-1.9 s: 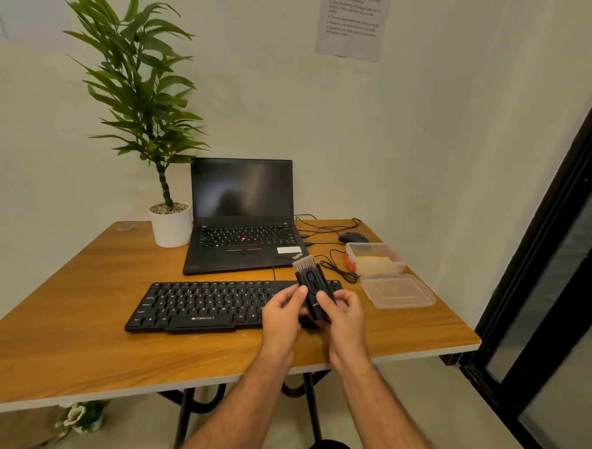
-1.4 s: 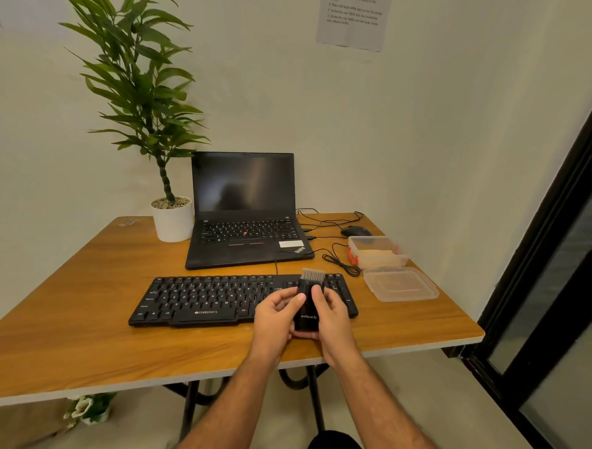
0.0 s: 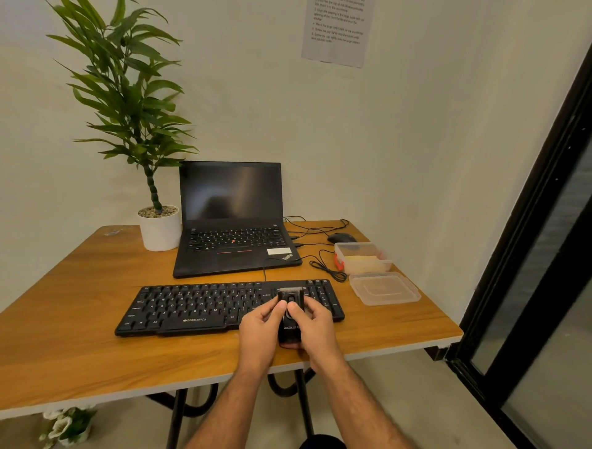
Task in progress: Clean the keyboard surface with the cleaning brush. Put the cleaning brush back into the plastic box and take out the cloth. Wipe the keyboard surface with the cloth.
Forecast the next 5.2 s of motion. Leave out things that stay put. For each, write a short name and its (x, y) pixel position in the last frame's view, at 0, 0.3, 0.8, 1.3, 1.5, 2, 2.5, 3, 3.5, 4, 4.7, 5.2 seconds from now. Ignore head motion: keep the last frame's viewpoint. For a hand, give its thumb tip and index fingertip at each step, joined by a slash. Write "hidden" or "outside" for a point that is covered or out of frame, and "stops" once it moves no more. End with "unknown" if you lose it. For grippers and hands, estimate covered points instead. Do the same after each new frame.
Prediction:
black retractable cleaning brush: (290, 317) (291, 316) (345, 304) (420, 305) (425, 308) stops
pale yellow cloth: (361, 262) (361, 262) (361, 262) (361, 262) (361, 262) (361, 262) (361, 262) (352, 257) (366, 224) (335, 268) (335, 265) (312, 278)
left hand: (283, 306)/(281, 296) (284, 304)/(281, 296) (344, 310)/(341, 295) (417, 323)/(406, 304) (422, 317)/(411, 302) (411, 286)/(397, 273) (358, 256)/(348, 247) (358, 259)/(346, 249) (353, 231)/(349, 235) (324, 255)/(327, 260) (319, 320)/(293, 282) (310, 315)/(286, 285)
right hand: (291, 303)/(288, 296) (290, 308)/(290, 295) (350, 293)/(350, 295) (428, 296)/(434, 303) (434, 299)/(440, 311) (432, 284)/(443, 294) (368, 246)/(364, 245) (358, 260)/(356, 256) (369, 221)/(375, 225) (323, 286)/(333, 239) (337, 271)/(335, 257) (316, 285)/(310, 267)

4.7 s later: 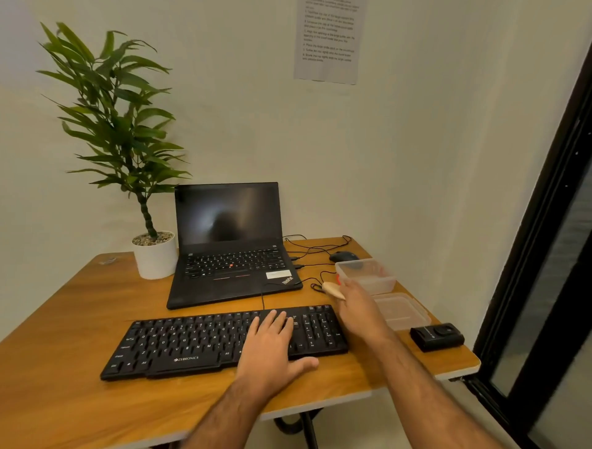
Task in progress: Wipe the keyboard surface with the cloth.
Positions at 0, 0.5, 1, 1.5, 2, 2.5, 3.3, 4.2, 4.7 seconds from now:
pale yellow cloth: (335, 291) (311, 305) (306, 307) (314, 309) (321, 314) (326, 322) (325, 337) (305, 341) (305, 340)
left hand: (320, 354)/(291, 311) (310, 348)/(284, 314) stops
right hand: (337, 297)/(335, 282) (316, 312)/(309, 293) (312, 316)/(308, 295) (320, 317)/(317, 296) (327, 326)/(322, 302) (331, 334)/(327, 309) (332, 349)/(329, 319) (311, 352)/(309, 320) (312, 348)/(307, 318)

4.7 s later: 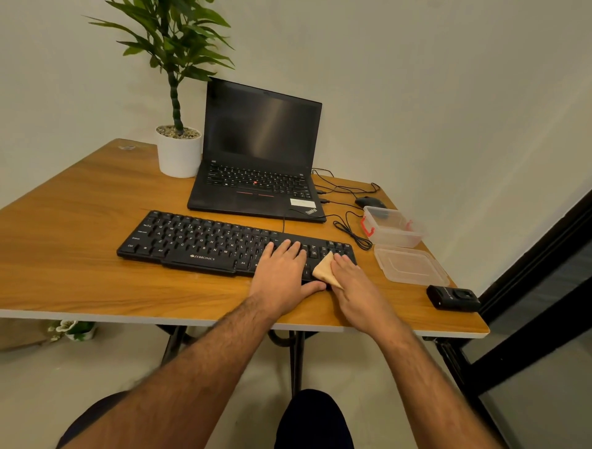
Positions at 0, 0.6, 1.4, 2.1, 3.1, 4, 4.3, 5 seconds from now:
pale yellow cloth: (327, 269) (322, 264) (324, 252) (335, 230) (285, 237) (300, 249) (297, 253) (301, 263)
left hand: (326, 279)/(305, 244) (326, 279)/(306, 244) (325, 279)/(304, 243) (282, 277)/(259, 233) (281, 275)/(252, 232) stops
right hand: (332, 279)/(332, 250) (330, 272)/(326, 246) (333, 256)/(326, 237) (343, 234)/(339, 227) (291, 245)/(287, 224) (308, 259)/(301, 235) (306, 263)/(297, 241) (310, 274)/(299, 250)

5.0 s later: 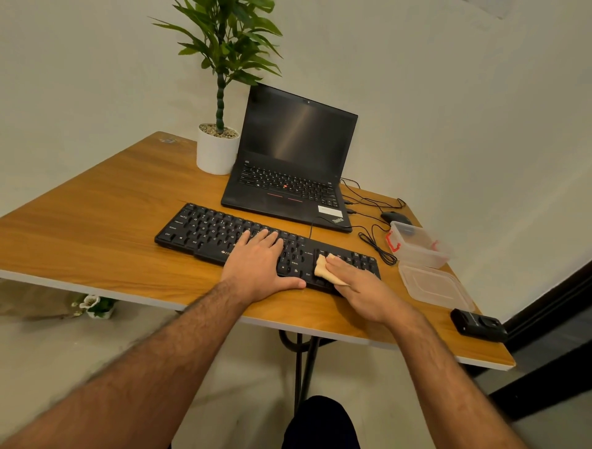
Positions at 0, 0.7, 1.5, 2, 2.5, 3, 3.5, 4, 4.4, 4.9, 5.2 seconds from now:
pale yellow cloth: (327, 270) (325, 284) (348, 292) (341, 295) (336, 237) (303, 238) (309, 237) (306, 244) (308, 247) (315, 263) (316, 269)
black external keyboard: (272, 250) (272, 250) (272, 250) (272, 250) (272, 250) (272, 250) (272, 250) (284, 260) stops
left hand: (307, 281)/(281, 235) (306, 281)/(281, 235) (306, 281)/(281, 235) (307, 280)/(282, 235) (307, 280)/(282, 234) (306, 280)/(281, 235) (279, 278)/(263, 228) (299, 281)/(270, 236) stops
right hand: (336, 282)/(326, 257) (336, 294)/(316, 265) (366, 297)/(342, 271) (359, 305)/(340, 275) (347, 249)/(339, 244) (314, 247)/(307, 234) (320, 247)/(311, 230) (319, 254)/(308, 234) (322, 257)/(310, 240) (332, 272)/(316, 251) (332, 282)/(315, 254)

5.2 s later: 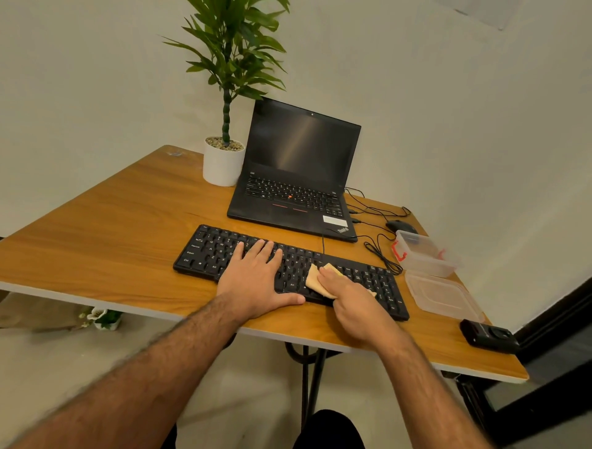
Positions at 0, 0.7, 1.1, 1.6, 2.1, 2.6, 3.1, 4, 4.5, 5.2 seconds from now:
pale yellow cloth: (322, 280) (326, 296) (327, 298) (316, 290) (308, 294) (308, 266) (301, 281) (299, 277) (304, 276) (303, 264)
left hand: (305, 295)/(280, 246) (305, 295)/(279, 246) (304, 295)/(280, 245) (301, 293)/(279, 246) (296, 294)/(281, 247) (289, 292)/(272, 245) stops
right hand: (339, 293)/(322, 264) (332, 318)/(318, 271) (334, 320)/(315, 274) (322, 309)/(301, 264) (320, 305)/(291, 269) (311, 279)/(302, 250) (318, 299)/(289, 263) (311, 289)/(288, 255) (324, 283)/(299, 252) (321, 272)/(300, 256)

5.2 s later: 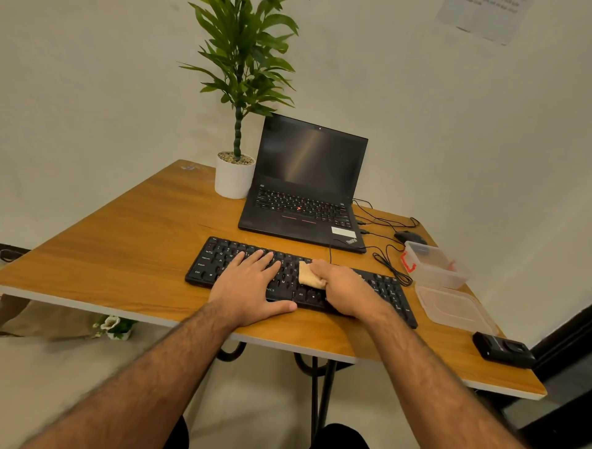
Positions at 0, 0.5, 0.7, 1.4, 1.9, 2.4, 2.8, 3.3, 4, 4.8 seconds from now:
pale yellow cloth: (313, 275) (336, 244) (318, 256) (308, 260) (291, 257) (290, 251) (288, 256) (289, 266) (284, 274) (291, 293)
right hand: (330, 283)/(309, 267) (352, 250)/(344, 240) (323, 266)/(319, 268) (325, 269)/(309, 255) (303, 266)/(288, 252) (298, 259)/(294, 260) (299, 263)/(292, 247) (300, 273)/(291, 256) (292, 282)/(284, 261) (306, 299)/(288, 277)

